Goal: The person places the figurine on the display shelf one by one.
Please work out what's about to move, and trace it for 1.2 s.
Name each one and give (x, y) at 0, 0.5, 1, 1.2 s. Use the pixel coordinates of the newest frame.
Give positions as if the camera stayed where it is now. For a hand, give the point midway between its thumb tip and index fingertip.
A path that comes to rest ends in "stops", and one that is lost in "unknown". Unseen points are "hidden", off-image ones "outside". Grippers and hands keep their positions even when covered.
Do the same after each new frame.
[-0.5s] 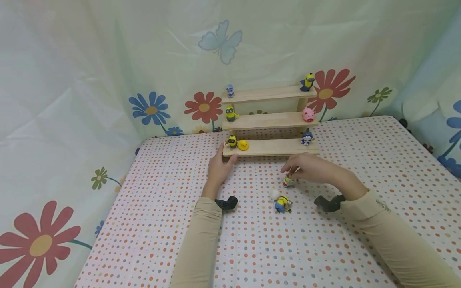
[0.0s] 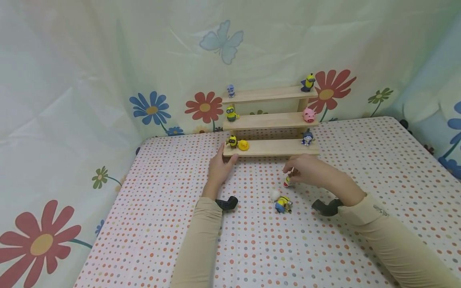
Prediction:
crowned minion figurine with red trim: (287, 180) (287, 180) (275, 155) (261, 124)
right hand: (297, 178) (298, 179) (285, 149) (272, 124)

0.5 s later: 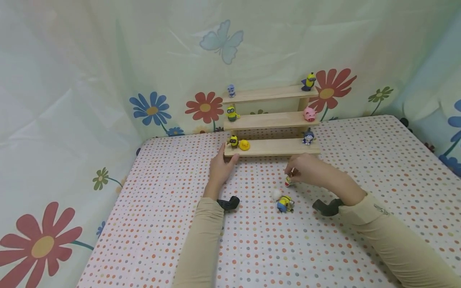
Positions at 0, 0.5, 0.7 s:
crowned minion figurine with red trim: (289, 179) (276, 154) (262, 124)
right hand: (299, 178) (287, 149) (273, 124)

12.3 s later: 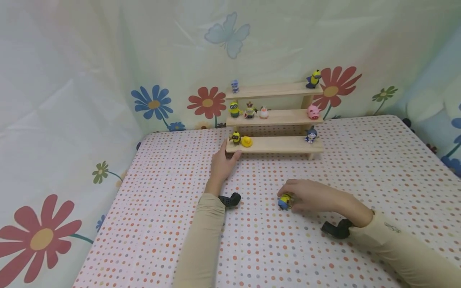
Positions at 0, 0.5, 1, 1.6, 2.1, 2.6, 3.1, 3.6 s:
minion figurine in blue overalls: (285, 201) (284, 190) (284, 173) (268, 137) (260, 138) stops
right hand: (294, 203) (292, 193) (292, 175) (275, 139) (268, 139) stops

